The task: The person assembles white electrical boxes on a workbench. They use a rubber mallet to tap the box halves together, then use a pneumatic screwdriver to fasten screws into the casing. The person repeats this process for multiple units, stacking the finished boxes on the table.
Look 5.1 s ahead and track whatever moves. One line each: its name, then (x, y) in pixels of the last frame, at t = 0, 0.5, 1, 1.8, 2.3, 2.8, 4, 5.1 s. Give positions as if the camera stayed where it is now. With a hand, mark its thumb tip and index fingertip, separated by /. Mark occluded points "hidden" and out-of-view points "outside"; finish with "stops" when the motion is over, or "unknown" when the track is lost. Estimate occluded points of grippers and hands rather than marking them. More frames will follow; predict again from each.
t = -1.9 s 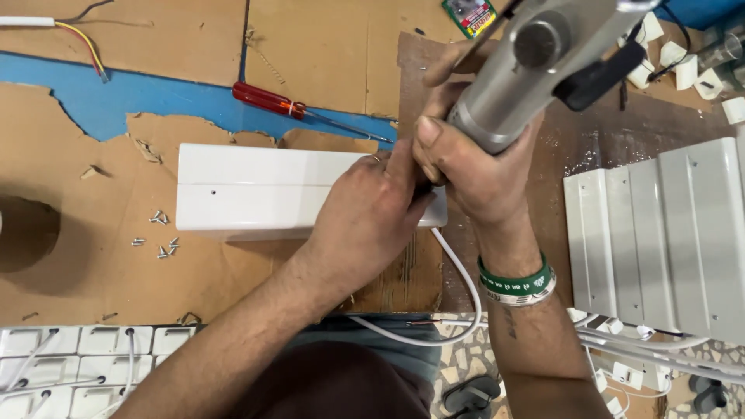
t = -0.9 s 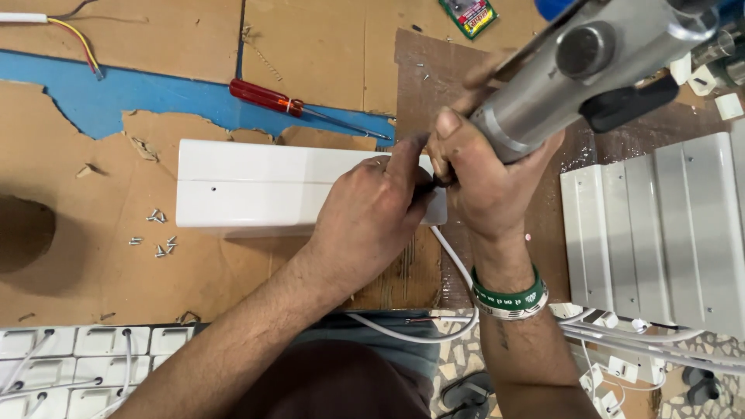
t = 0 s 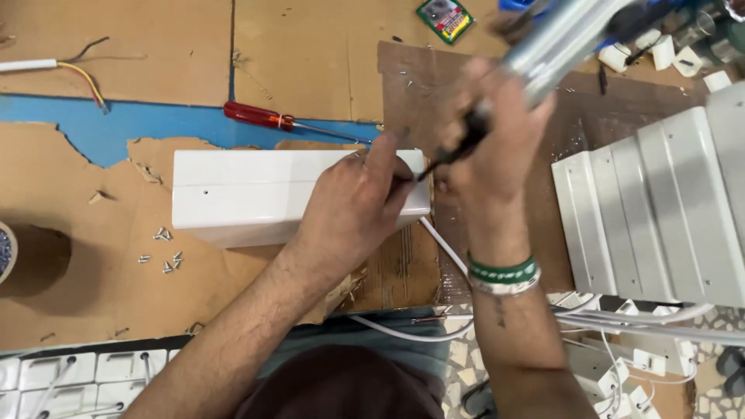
silver pneumatic screwdriver: (536, 64) (557, 197) (549, 249) (549, 249) (577, 267) (639, 302) (573, 112) (519, 88)
left hand: (405, 188)/(398, 139) (426, 190)/(426, 153) (393, 233)/(405, 203) (121, 263)/(115, 266) (135, 261)/(121, 259) (387, 295)/(387, 287) (407, 204)/(409, 140) (413, 186)/(401, 129)
right hand: (482, 70)/(492, 51) (521, 208)/(534, 203) (522, 263)/(539, 237) (548, 226)/(534, 246) (532, 275)/(555, 225) (592, 291)/(642, 223) (478, 104)/(549, 38) (427, 111)/(455, 73)

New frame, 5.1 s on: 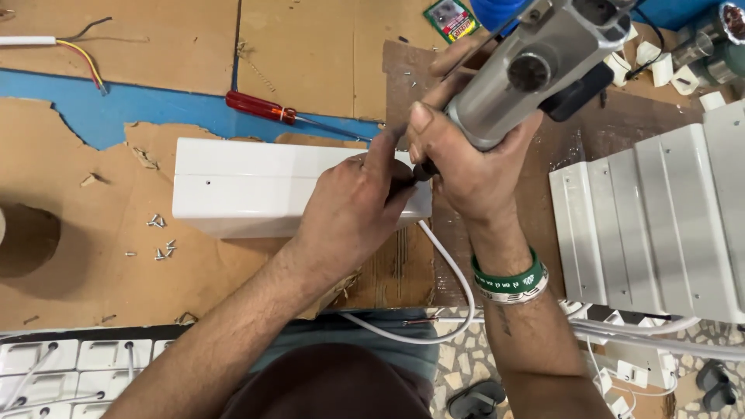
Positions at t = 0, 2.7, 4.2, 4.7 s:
silver pneumatic screwdriver: (510, 88) hidden (464, 243) (421, 231)
small silver screw: hidden hidden (238, 301) (246, 287)
left hand: (405, 189)/(393, 131) (138, 253)/(149, 243) (269, 304)/(264, 292) (250, 274)/(263, 264)

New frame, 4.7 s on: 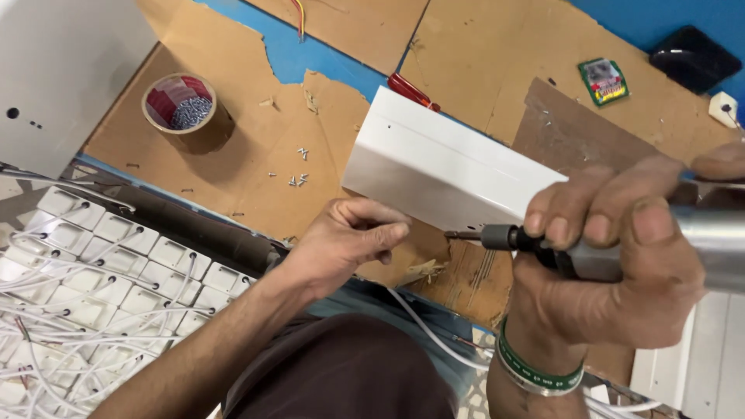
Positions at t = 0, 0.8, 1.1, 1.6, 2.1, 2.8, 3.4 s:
silver pneumatic screwdriver: (646, 247) (618, 222) (619, 227) (610, 97) (527, 29) (498, 27) (485, 17)
small silver screw: (377, 243) (423, 223) (426, 224) (418, 161) (391, 128) (388, 123) (386, 122)
left hand: (398, 233)/(405, 230) (409, 228)/(419, 220) (414, 235)/(419, 222) (419, 175)/(405, 110) (397, 145)/(370, 80) (396, 133)/(361, 71) (396, 135)/(358, 68)
right hand: (650, 223)/(607, 252) (588, 186)/(630, 157) (586, 196)/(624, 161) (535, 72)/(577, 43) (451, 26)/outside (419, 36)/(443, 5) (407, 36)/(430, 9)

